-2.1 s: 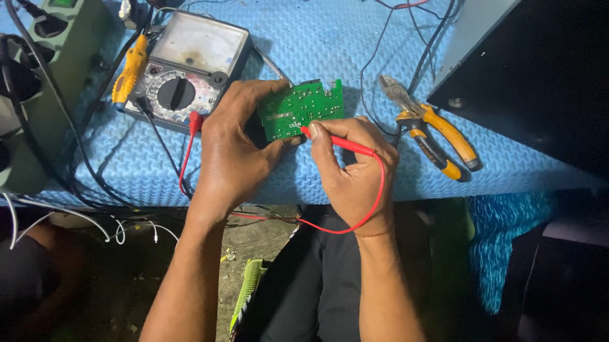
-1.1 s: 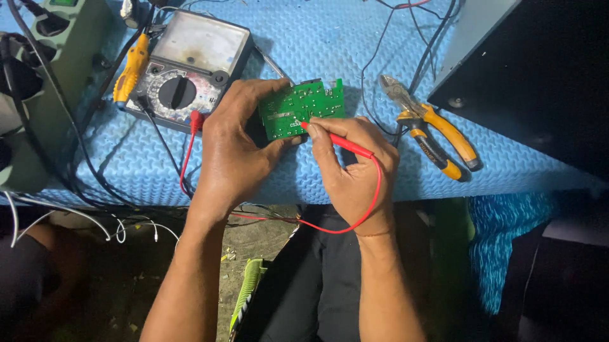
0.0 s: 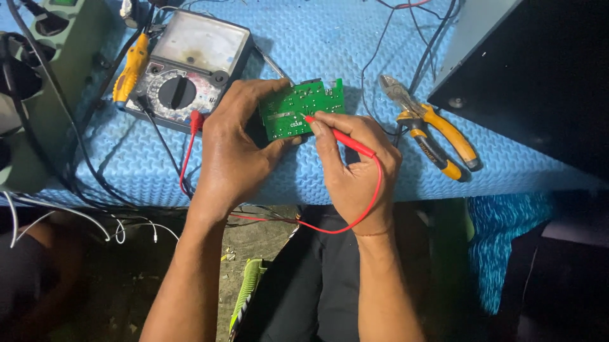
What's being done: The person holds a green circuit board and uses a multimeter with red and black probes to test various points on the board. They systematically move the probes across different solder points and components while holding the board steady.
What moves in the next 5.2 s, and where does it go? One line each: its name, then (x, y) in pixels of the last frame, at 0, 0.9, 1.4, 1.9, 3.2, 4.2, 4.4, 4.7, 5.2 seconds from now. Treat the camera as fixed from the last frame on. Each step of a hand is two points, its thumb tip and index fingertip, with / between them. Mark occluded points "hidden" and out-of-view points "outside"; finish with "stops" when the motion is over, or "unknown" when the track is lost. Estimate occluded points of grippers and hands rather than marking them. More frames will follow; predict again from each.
right hand: (319, 124)/(316, 118) (325, 116)/(321, 109) (324, 116)/(319, 108) (322, 115)/(320, 107) (327, 126)/(321, 125) (325, 125)/(322, 122) (327, 124)/(324, 123) (328, 123)/(324, 121) (331, 124)/(328, 124)

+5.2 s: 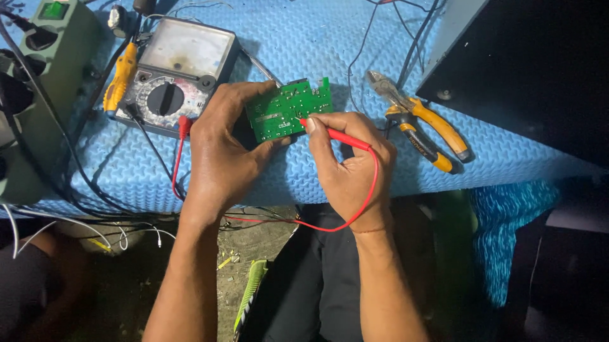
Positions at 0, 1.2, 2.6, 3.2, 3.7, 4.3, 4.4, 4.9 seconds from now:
right hand: (316, 123)/(313, 123) (315, 123)/(312, 122) (324, 119)/(321, 122) (325, 117)/(322, 116) (320, 119)/(317, 115) stops

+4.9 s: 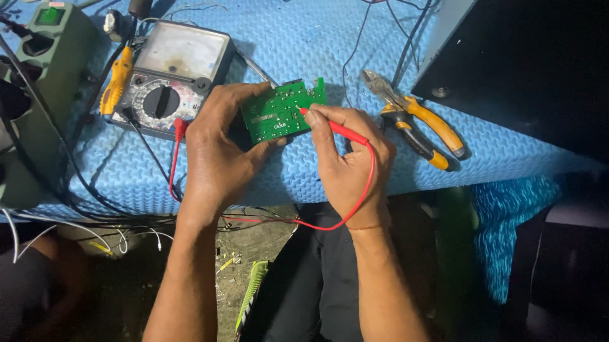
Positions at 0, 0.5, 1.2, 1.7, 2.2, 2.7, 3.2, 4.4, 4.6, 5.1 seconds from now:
red multimeter probe: (335, 127) (350, 124) (351, 131) (346, 131) (350, 129) (356, 132) (365, 133) stops
right hand: (316, 115)/(313, 111) (333, 108)/(332, 104) (342, 121)/(334, 120) (337, 121)/(329, 120) (343, 120)/(334, 118) (350, 119)/(343, 125) (360, 117)/(352, 130) stops

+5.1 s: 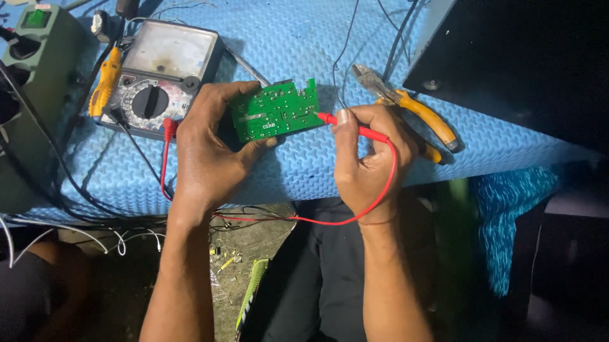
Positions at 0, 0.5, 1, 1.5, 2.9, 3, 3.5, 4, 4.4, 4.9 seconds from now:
green circuit board: (277, 112) (276, 111) (276, 111) (276, 110) (277, 112) (278, 112) (276, 113) (271, 124) (265, 117) (293, 95)
red multimeter probe: (354, 128) (356, 127) (353, 126) (353, 128) (357, 122) (357, 122) (360, 111) (360, 111) (343, 111) (338, 127)
left hand: (272, 138)/(255, 88) (274, 136)/(254, 88) (273, 138)/(253, 87) (273, 138)/(254, 88) (279, 135)/(258, 91) (279, 135)/(257, 91) (277, 135)/(255, 90) (266, 144)/(246, 89) (257, 139)/(230, 71) (259, 59)/(277, 21)
right hand: (348, 113)/(340, 125) (349, 111)/(343, 127) (346, 113)/(339, 124) (345, 114)/(341, 124) (349, 106)/(344, 123) (349, 106)/(344, 122) (354, 104)/(346, 98) (328, 120)/(333, 100) (318, 127)/(312, 100) (302, 130)/(303, 117)

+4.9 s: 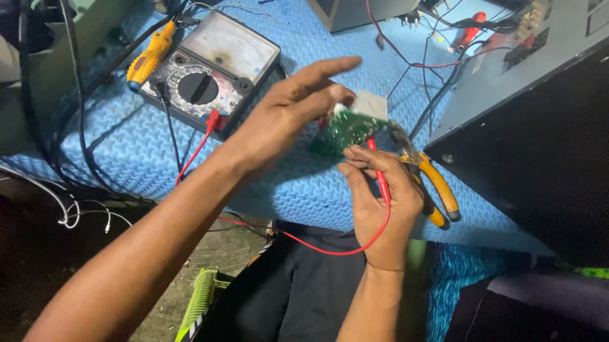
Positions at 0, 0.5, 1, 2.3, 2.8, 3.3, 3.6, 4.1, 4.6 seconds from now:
green circuit board: (350, 131) (360, 100) (363, 97) (355, 106) stops
red multimeter probe: (379, 172) (385, 154) (397, 143) (406, 167) (382, 168) stops
left hand: (339, 93)/(358, 65) (373, 69)/(356, 90) (373, 50)/(364, 76) (359, 36)/(379, 79) (358, 35)/(378, 79) (355, 35)/(376, 79) stops
right hand: (343, 163)/(350, 152) (360, 156)/(365, 136) (362, 140)/(375, 127) (400, 163)/(396, 142) (374, 155)/(363, 147) (369, 155)/(361, 148) (368, 152)/(359, 145) stops

